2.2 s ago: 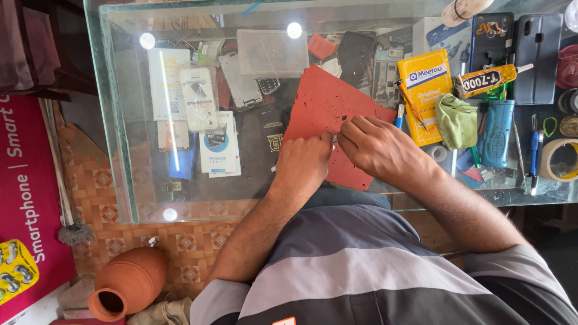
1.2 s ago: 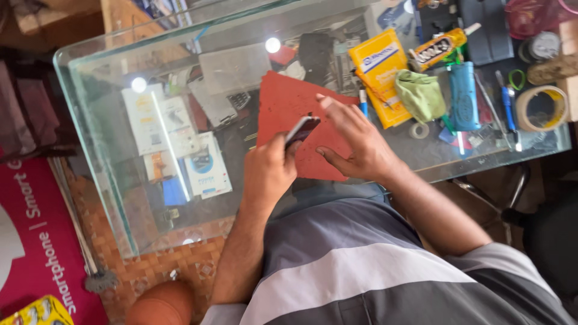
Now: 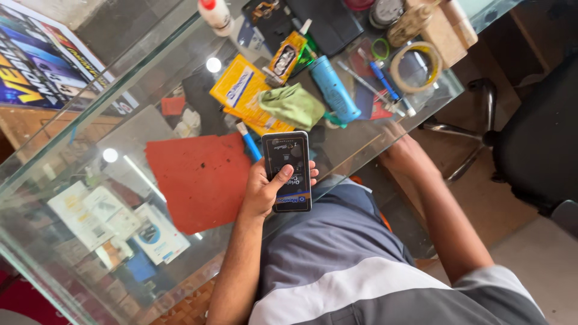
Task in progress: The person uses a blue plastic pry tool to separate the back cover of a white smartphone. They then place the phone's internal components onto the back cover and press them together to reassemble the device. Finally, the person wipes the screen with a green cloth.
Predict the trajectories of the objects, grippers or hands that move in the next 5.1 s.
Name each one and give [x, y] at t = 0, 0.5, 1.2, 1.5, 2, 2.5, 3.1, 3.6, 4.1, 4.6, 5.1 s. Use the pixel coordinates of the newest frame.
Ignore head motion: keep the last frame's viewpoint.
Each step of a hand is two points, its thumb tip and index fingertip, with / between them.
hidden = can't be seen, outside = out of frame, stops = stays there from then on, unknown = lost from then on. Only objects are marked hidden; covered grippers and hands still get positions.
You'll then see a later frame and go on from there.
smartphone with black screen: [287, 172] [308, 148] [312, 146] [310, 146] [309, 148] [293, 168] [183, 200] [172, 217] [185, 217] [196, 207] [192, 203]
bunch of green rubber bands: hidden hidden hidden hidden hidden [412, 143] [222, 145] [196, 155] [213, 144] stops
blue pen-shaped tool with white tip: [250, 144] [250, 144] [250, 144] [250, 144] [250, 144] [250, 144] [250, 144] [250, 144] [252, 139] [254, 133] [278, 122]
left hand: [292, 166]/[299, 153] [310, 141]/[314, 127] [316, 141]/[320, 129] [314, 140]/[317, 128] [312, 142]/[316, 128] [295, 163]/[305, 148] [179, 189]/[174, 181] [167, 207]/[161, 199] [181, 208]/[176, 201] [197, 207]/[170, 190] [212, 212]/[166, 194]
right hand: [378, 148]/[377, 135] [353, 87]/[359, 56] [353, 91]/[359, 61] [354, 91]/[360, 61] [346, 97]/[354, 70] [397, 168]/[409, 148] [226, 180]/[212, 160] [199, 188]/[178, 174] [196, 154]/[183, 138] [247, 146]/[243, 131] [271, 134]/[271, 125]

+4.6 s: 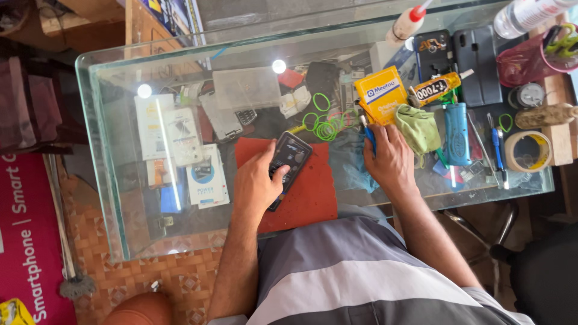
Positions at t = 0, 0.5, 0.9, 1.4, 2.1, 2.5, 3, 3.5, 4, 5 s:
smartphone with black screen: [287, 167] [290, 162] [284, 166] [282, 164] [284, 162] [283, 162] [279, 154] [291, 139] [289, 142] [287, 145]
blue pen-shaped tool with white tip: [368, 134] [404, 134] outside [571, 75] [536, 46] [536, 46] hidden hidden hidden hidden
metal tweezers: [482, 149] [482, 149] [482, 149] [482, 149] [465, 137] [477, 113] [557, 79] hidden hidden hidden
blue screwdriver: [497, 147] [497, 147] [497, 147] [497, 147] [497, 147] [497, 147] [497, 147] [497, 147] [497, 147] [507, 109]
left hand: [289, 168]/[274, 140] [301, 179]/[276, 142] [298, 181]/[272, 143] [296, 176]/[291, 145] [299, 176]/[292, 146] [299, 176]/[290, 144] [296, 169]/[288, 135] [305, 156]/[301, 124] [301, 157]/[297, 126] [300, 158]/[296, 128]
right hand: [365, 140]/[371, 126] [402, 140]/[409, 133] outside [560, 72]/outside [467, 144]/[473, 143] [469, 128]/[481, 131] [530, 108]/[539, 109] [555, 78]/[562, 77] outside [509, 114]/[512, 114]

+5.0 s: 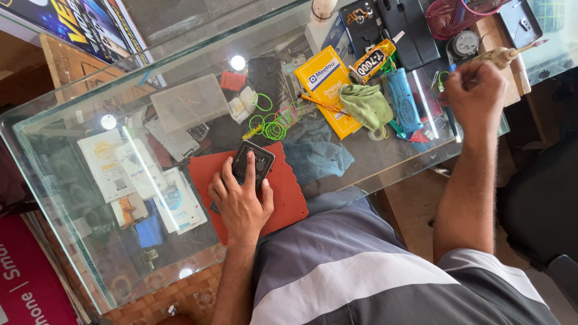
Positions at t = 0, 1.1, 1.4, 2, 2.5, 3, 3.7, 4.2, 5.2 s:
dark craft knife with silver tip: [452, 123] [452, 123] [452, 123] [452, 123] [452, 123] [453, 82] [501, 63] [514, 0] hidden
green cloth: [367, 105] [367, 105] [367, 105] [367, 105] [367, 105] [367, 105] [367, 105] [367, 105] [456, 194]
right hand: [456, 77]/[458, 76] [441, 93]/[450, 92] [442, 80]/[449, 81] [433, 70]/[448, 72] [492, 59]/[483, 57] [444, 80]/[447, 81] [493, 64]/[491, 58] [519, 29]/[522, 27] [447, 178]/[438, 178]

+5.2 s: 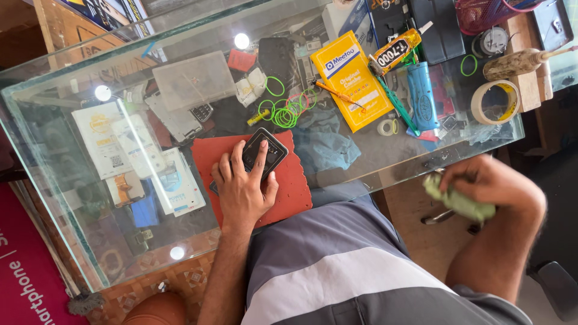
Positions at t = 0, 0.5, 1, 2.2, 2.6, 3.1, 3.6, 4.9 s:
smartphone with black screen: [257, 158] [258, 156] [259, 156] [263, 162] [260, 163] [258, 164] [260, 163] [274, 157]
green cloth: [459, 199] [367, 134] [359, 136] stops
blue cloth: [327, 147] [327, 147] [242, 127] [171, 164] stops
green toothbrush: [394, 99] [394, 99] [394, 99] [367, 86] [293, 131] [338, 89] [318, 68] [320, 88]
thin orange screwdriver: [337, 94] [337, 94] [337, 94] [337, 94] [337, 94] [337, 94] [321, 84] [311, 93]
red rubber mat: [253, 178] [253, 178] [253, 178] [253, 178] [253, 178] [253, 178] [253, 178] [272, 168]
left hand: [271, 172]/[265, 142] [273, 172]/[267, 140] [273, 170]/[267, 139] [276, 180]/[271, 146] [277, 180]/[262, 144] [268, 186]/[255, 153] [266, 185]/[257, 155] [274, 180]/[250, 155]
right hand: [452, 182]/[443, 181] [348, 170]/[360, 144] [288, 152]/[296, 137] [365, 99]/[373, 91] [299, 138]/[301, 128] [337, 98]/[344, 90] [322, 86]/[326, 71] [319, 124]/[315, 116]

